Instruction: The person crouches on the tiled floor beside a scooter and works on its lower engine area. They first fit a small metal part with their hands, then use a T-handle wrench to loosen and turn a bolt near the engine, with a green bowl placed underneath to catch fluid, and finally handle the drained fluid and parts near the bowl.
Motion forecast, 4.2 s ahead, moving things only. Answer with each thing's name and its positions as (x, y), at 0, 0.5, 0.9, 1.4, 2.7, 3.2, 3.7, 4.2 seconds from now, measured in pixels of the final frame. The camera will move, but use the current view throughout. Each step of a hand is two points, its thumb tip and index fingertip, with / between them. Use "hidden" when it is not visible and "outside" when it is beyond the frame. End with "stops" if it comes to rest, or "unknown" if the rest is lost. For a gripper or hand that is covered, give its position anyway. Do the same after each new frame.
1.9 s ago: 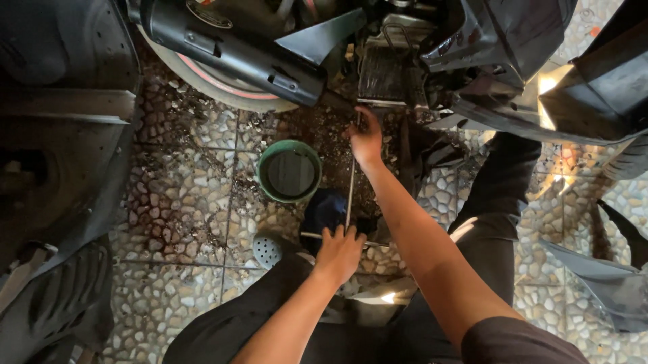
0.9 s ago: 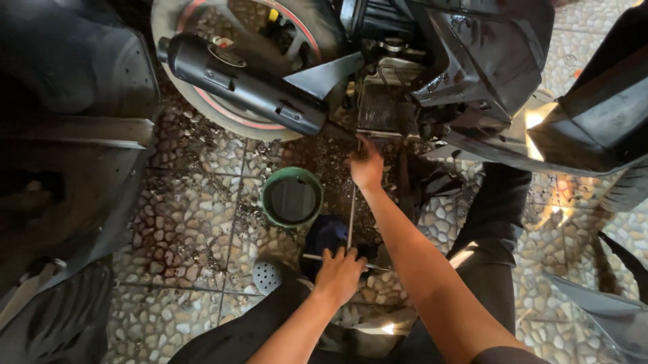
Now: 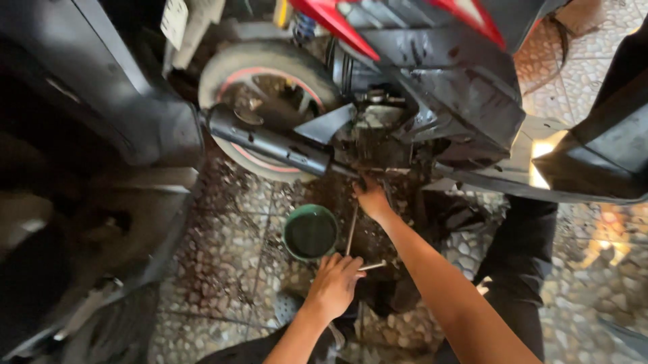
metal T-handle wrench: (352, 230) (353, 232) (340, 239) (331, 243) (336, 237) (331, 238) (342, 239) (338, 245)
left hand: (359, 279)/(363, 265) (365, 279)/(365, 267) (356, 276)/(355, 262) (334, 265)/(329, 263) (340, 276)/(333, 253) (351, 288)/(339, 272) (322, 262)/(315, 244) (371, 306)/(354, 277)
right hand: (355, 184)/(361, 170) (353, 184)/(350, 179) (336, 200)/(335, 211) (326, 204)/(328, 212) (339, 203)/(339, 221) (333, 201)/(334, 221) (345, 187)/(338, 209) (339, 188)/(335, 210)

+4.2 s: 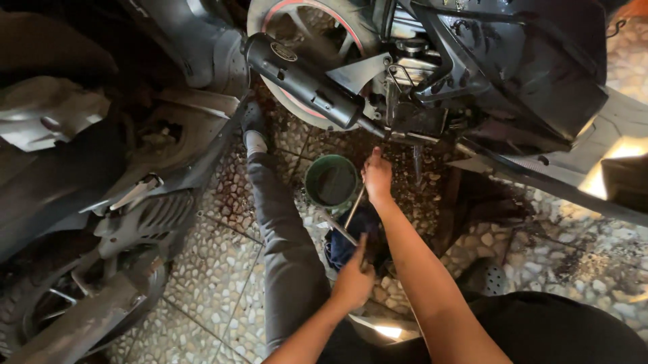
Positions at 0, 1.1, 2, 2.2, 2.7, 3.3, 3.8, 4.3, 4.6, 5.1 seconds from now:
metal T-handle wrench: (357, 201) (353, 195) (348, 201) (345, 200) (355, 203) (346, 200) (344, 203) (343, 206) (346, 200) (341, 209)
left hand: (369, 265)/(362, 234) (354, 214)/(361, 201) (341, 238)/(352, 244) (345, 246)/(356, 232) (325, 232)/(317, 219) (335, 232)/(330, 204) (337, 227)/(320, 217) (320, 220)/(326, 231) (327, 220)/(346, 230) (307, 238)/(346, 255)
right hand: (377, 147)/(368, 168) (359, 160)/(359, 178) (363, 160)/(361, 179) (367, 156)/(361, 174) (376, 150)/(371, 167) (370, 166)/(369, 168) (371, 167)/(358, 168) (374, 165)/(361, 173) stops

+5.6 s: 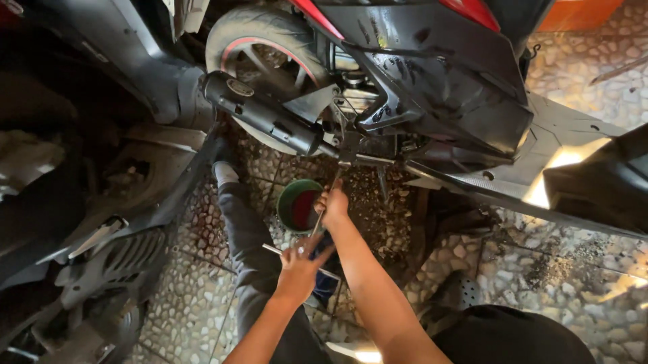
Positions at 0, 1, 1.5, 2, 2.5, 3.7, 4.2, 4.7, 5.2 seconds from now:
metal T-handle wrench: (320, 218) (303, 221) (306, 232) (308, 234) (311, 234) (330, 220) (314, 217) (332, 216) (319, 209)
left hand: (317, 255)/(304, 245) (295, 245)/(291, 241) (293, 258)/(292, 253) (295, 259)/(307, 263) (289, 258)/(311, 263) (270, 249)/(270, 247) (284, 234)/(305, 239) (321, 262)/(315, 241) (301, 222)/(302, 226)
right hand: (341, 181)/(327, 190) (323, 190)/(308, 195) (327, 189)/(317, 199) (327, 191)/(318, 200) (329, 190)/(322, 198) (338, 174)/(334, 188) (335, 173)/(332, 188) (353, 166)/(350, 182) (329, 168)/(340, 180)

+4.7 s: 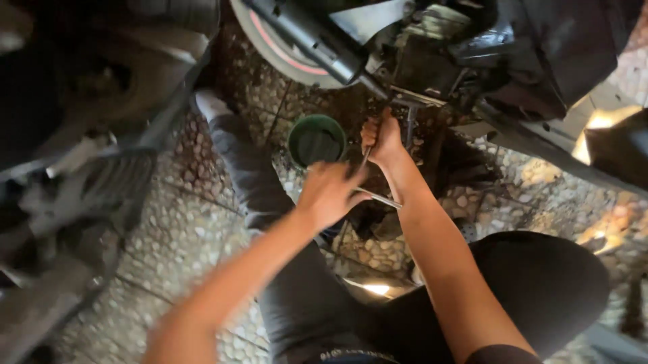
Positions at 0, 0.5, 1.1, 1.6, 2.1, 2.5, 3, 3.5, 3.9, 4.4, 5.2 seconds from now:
metal T-handle wrench: (366, 158) (352, 142) (363, 165) (367, 159) (363, 139) (362, 144) (372, 145) (361, 151) (360, 138) (375, 145) (352, 192)
left hand: (370, 204)/(358, 181) (337, 159)/(333, 164) (359, 185)/(374, 174) (319, 184)/(342, 180) (332, 156)/(332, 155) (367, 168)/(383, 156) (357, 184)/(344, 172) (346, 153)/(340, 149) (345, 145)/(330, 131) (370, 168)/(388, 168) (343, 221)/(354, 213)
right hand: (382, 106)/(380, 124) (356, 104)/(366, 121) (397, 109)/(355, 121) (382, 104)/(378, 120) (383, 98)/(372, 112) (378, 91)/(374, 111) (373, 102)/(373, 107) (373, 103)/(366, 111) (369, 97)/(371, 109) (373, 101)/(374, 104) (365, 147)/(362, 149)

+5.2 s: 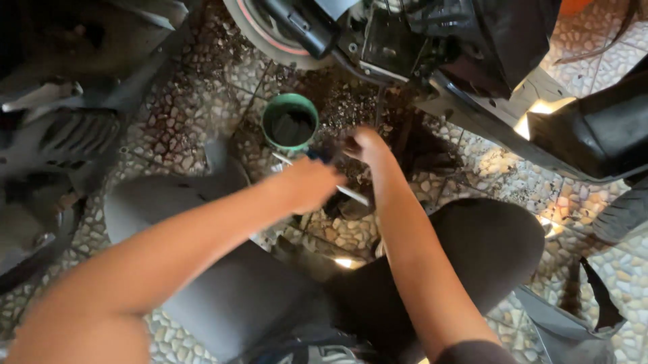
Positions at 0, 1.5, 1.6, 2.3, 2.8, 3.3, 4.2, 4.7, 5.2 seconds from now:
metal T-handle wrench: (338, 162) (372, 202) stops
left hand: (323, 192)/(335, 186) (302, 111)/(299, 93) (302, 114)/(299, 96) (312, 122)/(310, 104) (318, 120)/(317, 103) (301, 98)/(295, 80) (300, 104)/(291, 81) (359, 52)/(355, 37) (285, 56)/(279, 46)
right hand: (348, 132)/(346, 133) (385, 204)/(398, 200) (379, 203)/(397, 201) (346, 199)/(349, 188) (339, 212)/(347, 210) (372, 189)/(382, 191) (395, 151)/(386, 155) (388, 167)/(386, 168) (339, 146)/(340, 139)

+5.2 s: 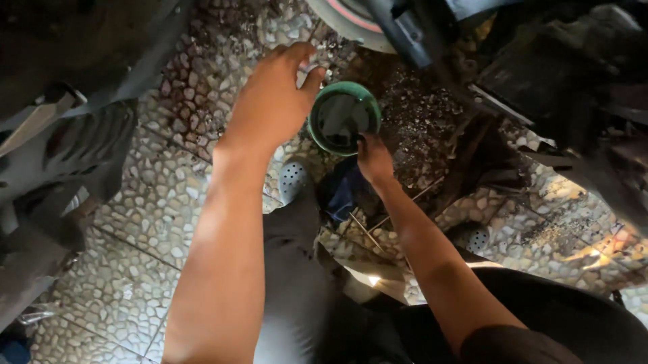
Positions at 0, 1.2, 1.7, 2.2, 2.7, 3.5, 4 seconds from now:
left hand: (319, 68)/(311, 45) (233, 21)/(230, 40) (232, 19)/(229, 34) (249, 13)/(246, 23) (294, 3)/(290, 9) outside/(284, 8) (321, 15)/(309, 16)
right hand: (360, 142)/(362, 133) outside outside outside outside outside outside

